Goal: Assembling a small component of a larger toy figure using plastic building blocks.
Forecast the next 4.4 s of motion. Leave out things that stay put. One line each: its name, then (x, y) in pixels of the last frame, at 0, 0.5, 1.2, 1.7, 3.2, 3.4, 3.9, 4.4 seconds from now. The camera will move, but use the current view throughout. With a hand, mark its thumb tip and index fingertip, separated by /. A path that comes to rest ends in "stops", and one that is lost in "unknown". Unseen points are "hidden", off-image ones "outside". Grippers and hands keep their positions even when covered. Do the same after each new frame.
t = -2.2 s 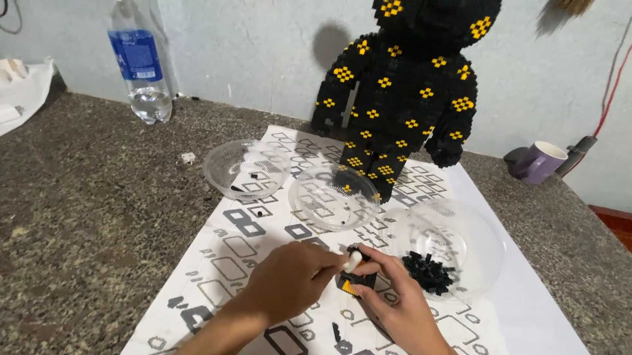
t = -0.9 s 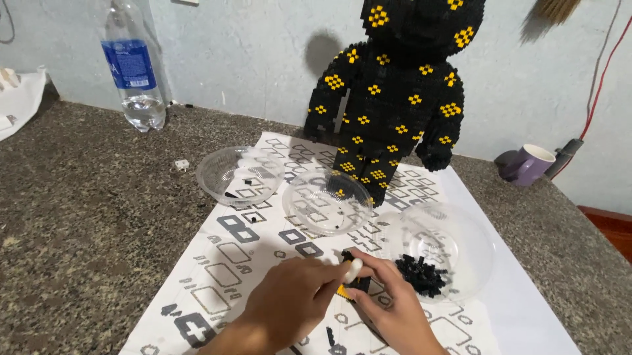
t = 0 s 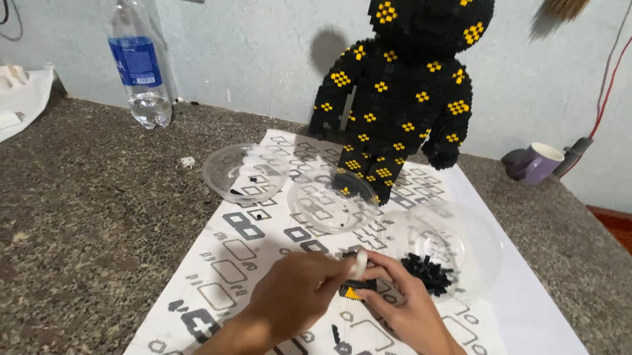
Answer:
small white plastic hammer: (357, 264) (350, 256) (342, 267) (349, 266) (316, 262) (317, 259) (311, 247) (311, 260)
left hand: (351, 266)/(339, 285) (343, 262)/(352, 252) (348, 276)/(344, 280) (353, 278)/(357, 278) (310, 269)/(306, 270) (308, 265)/(307, 268) (295, 254)/(316, 260) (295, 266)/(306, 255)
right hand: (359, 289)/(358, 254) (362, 289)/(357, 255) (364, 290)/(356, 272) (364, 287)/(359, 274) (365, 288)/(358, 282) stops

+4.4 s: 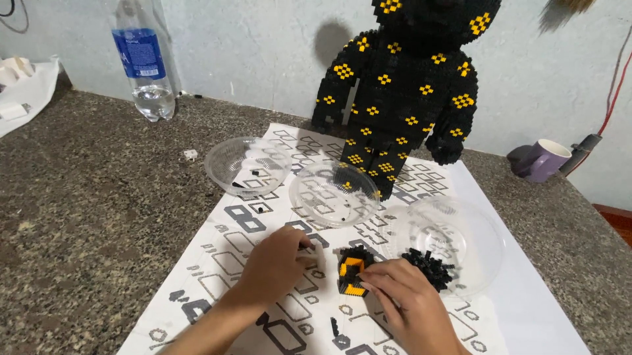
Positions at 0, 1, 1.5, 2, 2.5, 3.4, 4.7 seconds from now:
small white plastic hammer: (312, 253) (266, 260) stops
left hand: (297, 260)/(307, 250) (330, 252)/(334, 255) (337, 261)/(343, 261) (336, 265)/(345, 261) (350, 277)/(350, 274) (345, 277)/(350, 277) (342, 280)/(330, 291)
right hand: (369, 287)/(359, 278) (369, 287)/(359, 282) (368, 286)/(360, 283) (373, 288)/(359, 280) (358, 290)/(353, 278) stops

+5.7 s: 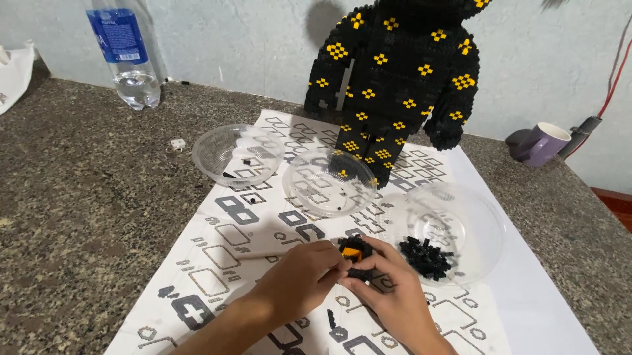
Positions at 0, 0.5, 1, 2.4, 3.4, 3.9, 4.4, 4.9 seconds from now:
small white plastic hammer: (267, 255) (267, 255) (267, 255) (350, 258) (355, 264) stops
left hand: (342, 272)/(342, 277) (339, 278)/(340, 283) (341, 272)/(343, 274) (339, 258)/(344, 261) (340, 265)/(358, 258) (344, 265)/(363, 261) stops

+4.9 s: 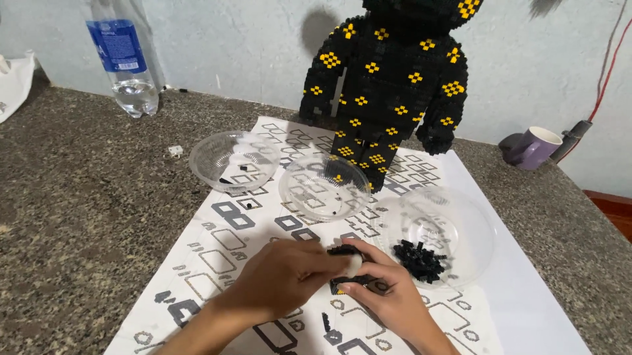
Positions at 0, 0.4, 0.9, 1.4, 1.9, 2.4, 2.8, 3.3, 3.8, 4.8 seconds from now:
small white plastic hammer: (351, 266) (347, 279) (345, 267) (351, 265) (349, 272) (347, 273) (348, 264) (321, 220) (332, 260) (330, 257)
left hand: (337, 271)/(354, 266) (340, 279)/(353, 286) (342, 270)/(348, 273) (340, 269)/(353, 265) (341, 274)/(356, 274) (336, 275)/(350, 279) (340, 268)/(351, 267) (322, 231)/(319, 253) (343, 274)/(341, 259) (348, 270)/(338, 254)
right hand: (341, 284)/(335, 281) (343, 282)/(339, 282) (342, 284)/(337, 281) (341, 285)/(336, 279) (341, 285)/(338, 279) (342, 282)/(346, 288) (343, 282)/(346, 286) (343, 292)/(337, 271) (354, 280)/(356, 257) (356, 286)/(358, 253)

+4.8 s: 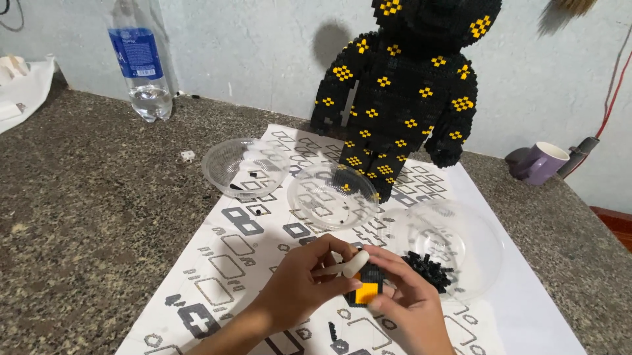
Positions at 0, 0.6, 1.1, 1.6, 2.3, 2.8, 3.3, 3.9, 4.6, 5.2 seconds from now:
small white plastic hammer: (343, 267) (343, 269) (345, 272) (342, 269) (343, 269) (356, 265) (368, 275) (326, 259) (363, 272) (366, 290)
left hand: (358, 281)/(349, 265) (360, 282)/(349, 269) (360, 283)/(350, 268) (356, 273)/(348, 268) (350, 274)/(350, 265) (348, 271)/(352, 271) (362, 278)/(366, 283) (320, 258)/(319, 263) (360, 280)/(356, 284) (353, 294)/(355, 300)
right hand: (366, 297)/(368, 264) (351, 312)/(366, 260) (350, 312)/(366, 263) (350, 311)/(367, 262) (346, 309)/(363, 265) (351, 311)/(351, 292) (345, 307)/(347, 292) (353, 307)/(352, 295) (358, 303)/(356, 298) (361, 301)/(352, 293)

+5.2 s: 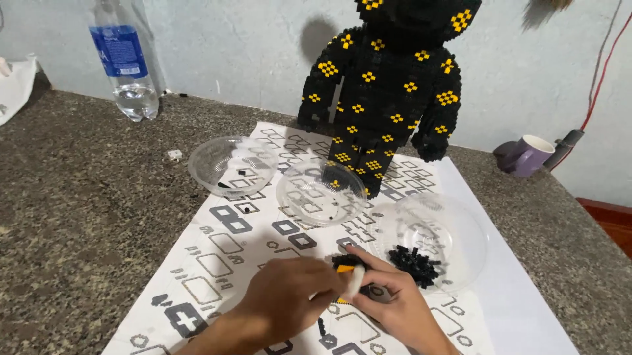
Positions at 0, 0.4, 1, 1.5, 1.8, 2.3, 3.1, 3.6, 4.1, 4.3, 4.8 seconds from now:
small white plastic hammer: (351, 283) (348, 282) (347, 268) (321, 252) (311, 249) (293, 244) stops
small black and yellow block assembly: (347, 278) (350, 278) (353, 278) (350, 278) (350, 279) (353, 275) (348, 279) (351, 292) stops
left hand: (339, 288)/(341, 294) (337, 289)/(343, 291) (348, 270)/(332, 287) (329, 250)/(309, 270) (323, 257)/(318, 267) (344, 290)/(339, 295) (320, 283)/(324, 273) (349, 279)/(354, 277) (348, 281)/(343, 282) (344, 279)/(342, 284) (343, 281)/(342, 280)
right hand: (348, 295)/(340, 287) (344, 294)/(346, 295) (346, 292)/(345, 291) (348, 298)/(340, 285) (347, 300)/(348, 293) (344, 296)/(350, 298) (345, 304)/(349, 279) (352, 308)/(349, 256) (345, 307)/(338, 265) (342, 308)/(337, 268) (346, 300)/(337, 260)

